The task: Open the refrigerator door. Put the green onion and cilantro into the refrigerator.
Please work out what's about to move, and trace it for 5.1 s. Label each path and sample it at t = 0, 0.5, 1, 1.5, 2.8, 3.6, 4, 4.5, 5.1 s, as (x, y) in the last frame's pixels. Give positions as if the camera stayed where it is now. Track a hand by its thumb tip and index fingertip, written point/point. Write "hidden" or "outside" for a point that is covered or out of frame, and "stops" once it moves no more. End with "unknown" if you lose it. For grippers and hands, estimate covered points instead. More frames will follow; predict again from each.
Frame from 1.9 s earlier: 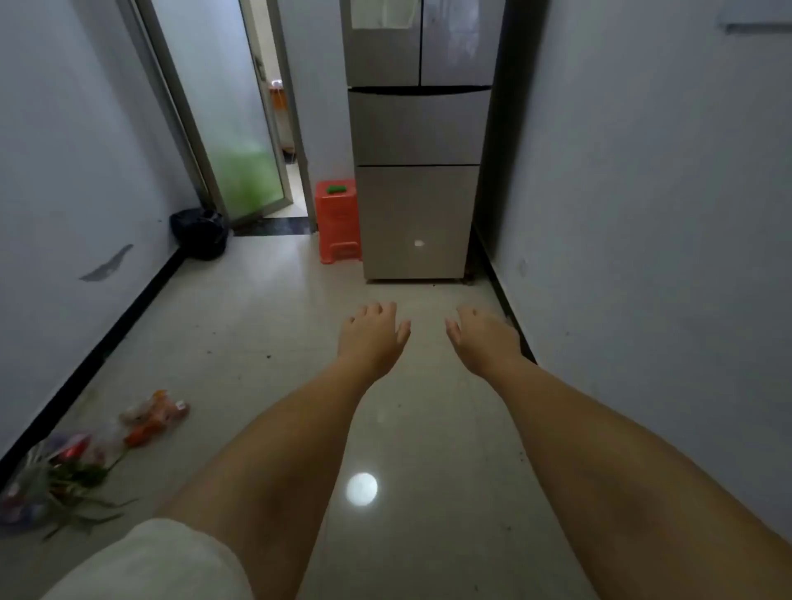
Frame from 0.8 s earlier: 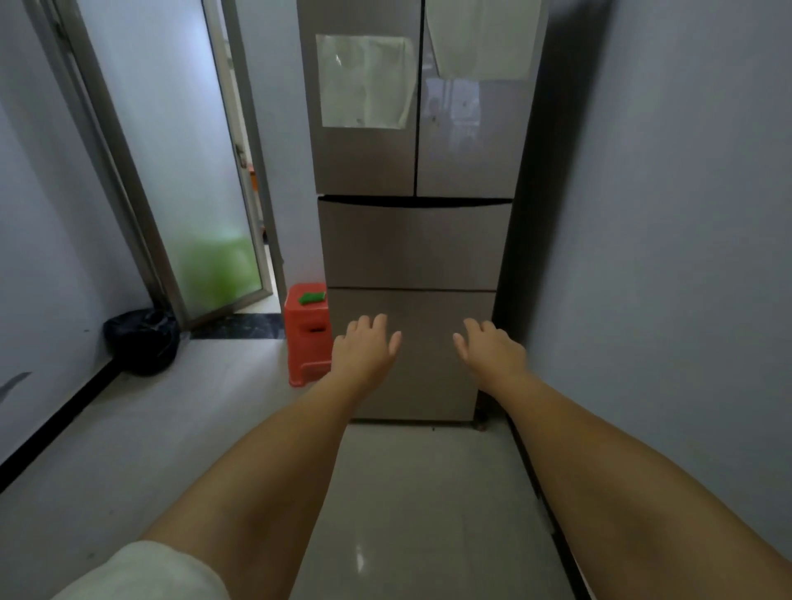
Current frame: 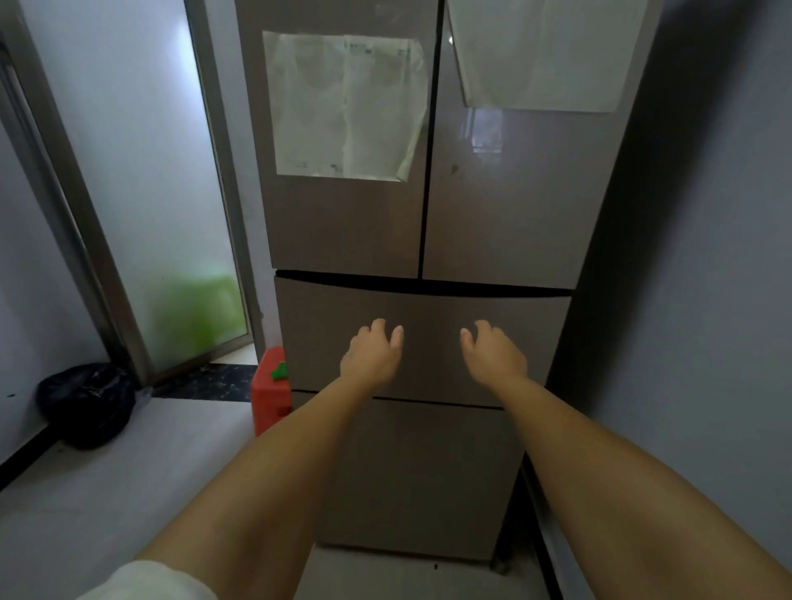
left upper refrigerator door: (344, 111) (344, 111) (344, 133) (340, 129) (230, 94) (225, 89) (217, 83) (197, 72) (197, 72)
right upper refrigerator door: (526, 124) (526, 124) (510, 138) (526, 134) (656, 115) (673, 114) (696, 107) (707, 92) (707, 92)
left hand: (399, 326)/(383, 320) (387, 257)/(389, 279) (374, 243)/(392, 264) (372, 251)/(385, 275) (203, 286)/(219, 292) (230, 267)/(170, 251) (208, 264)/(151, 242) (326, 228)/(306, 185) (157, 351)/(142, 318)
right hand: (466, 326)/(478, 323) (450, 261)/(447, 279) (458, 245)/(445, 267) (473, 264)/(460, 284) (655, 311)/(639, 333) (618, 317)/(661, 302) (641, 315)/(680, 302) (491, 238)/(507, 200) (279, 340)/(284, 300)

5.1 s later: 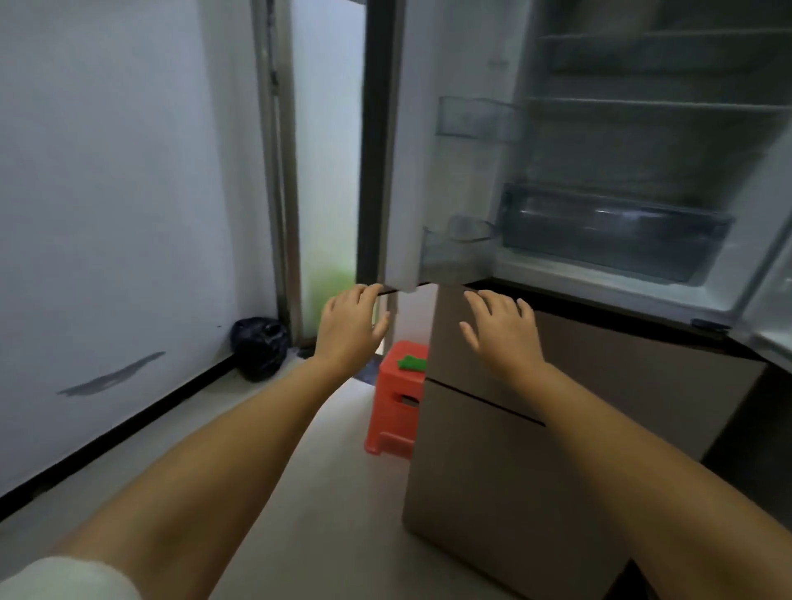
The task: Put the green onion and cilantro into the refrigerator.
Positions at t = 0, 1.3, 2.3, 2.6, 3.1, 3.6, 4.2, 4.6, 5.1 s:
left hand: (385, 311)/(377, 286) outside outside outside outside outside outside outside outside
right hand: (465, 326)/(472, 295) outside outside outside outside outside outside outside outside

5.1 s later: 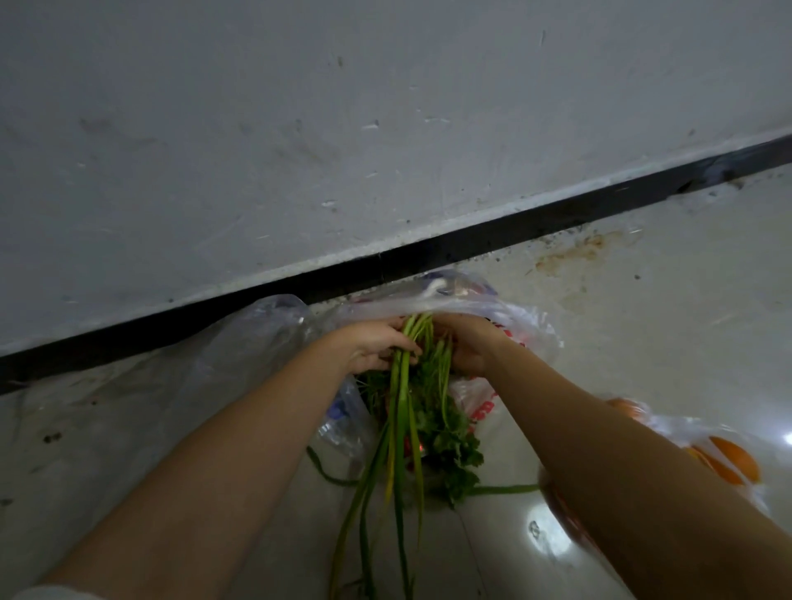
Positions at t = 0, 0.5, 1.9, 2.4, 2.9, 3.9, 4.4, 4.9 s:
bunch of long green onions: (398, 414) (385, 429) (383, 428) (375, 477) (374, 552) hidden hidden hidden
bunch of leafy cilantro: (443, 421) (468, 423) (475, 425) (528, 452) (577, 505) hidden hidden hidden
left hand: (418, 350)/(427, 338) (412, 343)/(411, 346) (407, 345)/(410, 349) (416, 377)/(413, 374) (409, 312)/(426, 366) unknown
right hand: (421, 316)/(411, 327) (458, 353)/(450, 352) (447, 332)/(444, 339) (461, 327)/(459, 339) (531, 356)/(534, 372) unknown

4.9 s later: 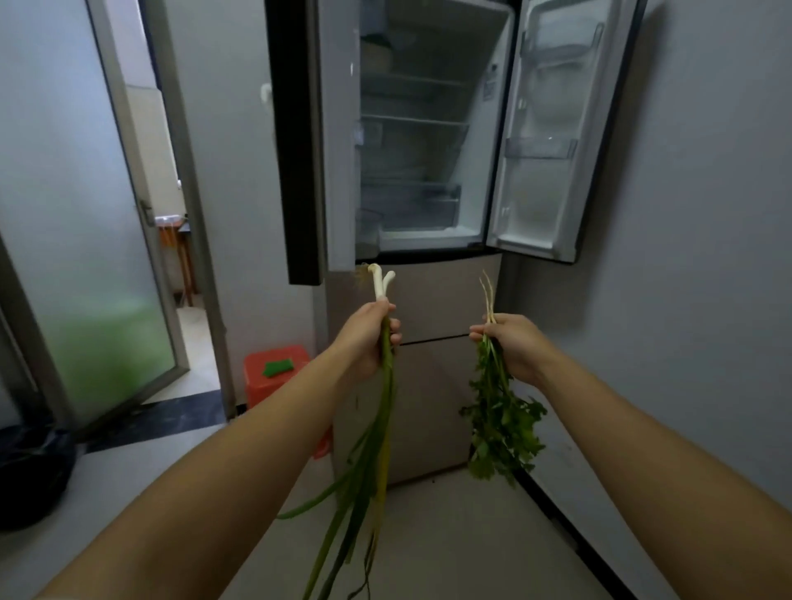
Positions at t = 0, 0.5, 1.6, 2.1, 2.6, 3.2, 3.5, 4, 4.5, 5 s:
bunch of long green onions: (381, 421) (448, 261) (393, 192) (365, 178) (341, 165) (297, 177) (330, 174) stops
bunch of leafy cilantro: (499, 408) (504, 262) (419, 181) (393, 179) (371, 176) (367, 174) (373, 173) stops
left hand: (385, 302)/(396, 311) (447, 197)/(452, 205) (378, 149)/(384, 149) unknown
right hand: (480, 329)/(476, 329) (489, 226)/(484, 227) (409, 159)/(405, 158) unknown

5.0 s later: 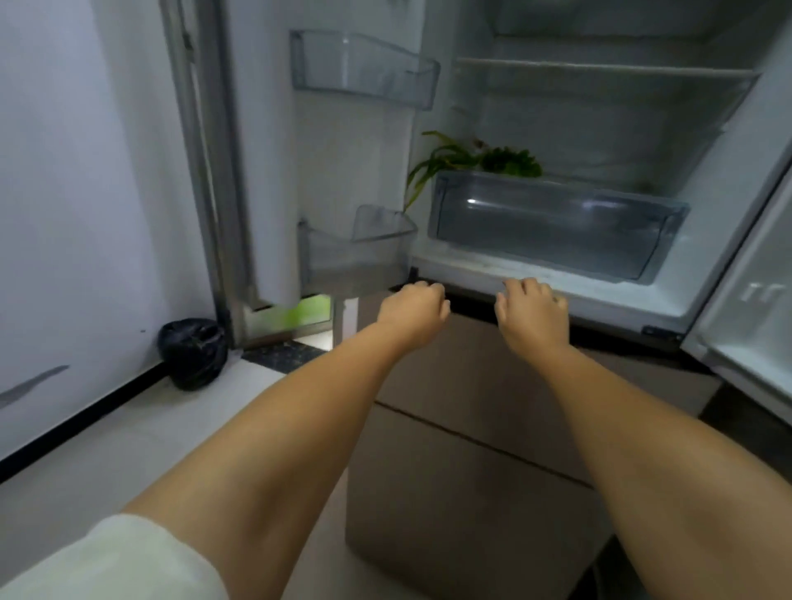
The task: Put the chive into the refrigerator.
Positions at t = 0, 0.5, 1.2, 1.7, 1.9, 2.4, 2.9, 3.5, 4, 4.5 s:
left hand: (443, 296)/(433, 300) outside unknown
right hand: (506, 293)/(512, 287) (119, 497)/(146, 476) outside outside outside outside outside outside outside outside

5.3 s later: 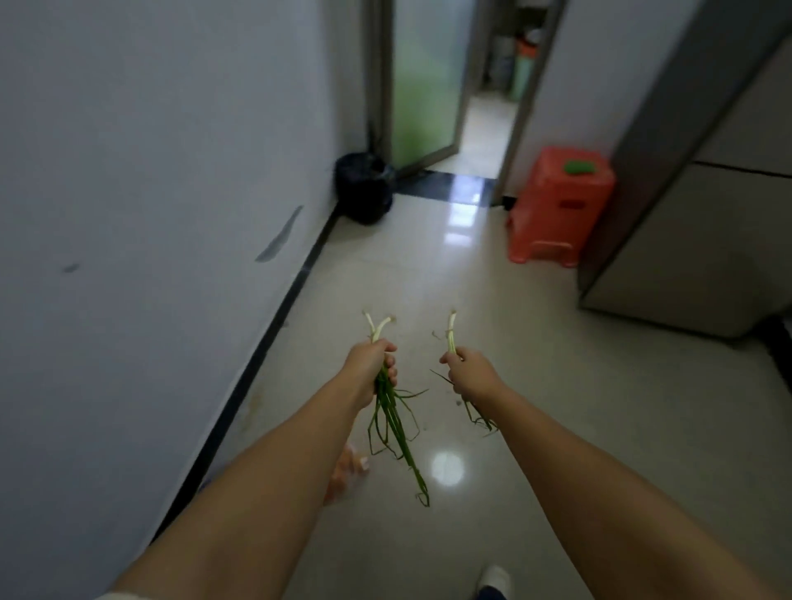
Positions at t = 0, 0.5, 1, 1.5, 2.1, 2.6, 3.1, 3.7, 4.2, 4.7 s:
larger bunch of thin chives: (386, 398) outside outside outside outside outside outside outside stops
smaller bunch of thin chives: (459, 371) outside outside outside outside outside outside outside outside hidden
left hand: (387, 350)/(394, 350) outside outside outside outside outside outside outside outside outside
right hand: (450, 355)/(440, 362) outside outside outside outside outside outside outside outside outside

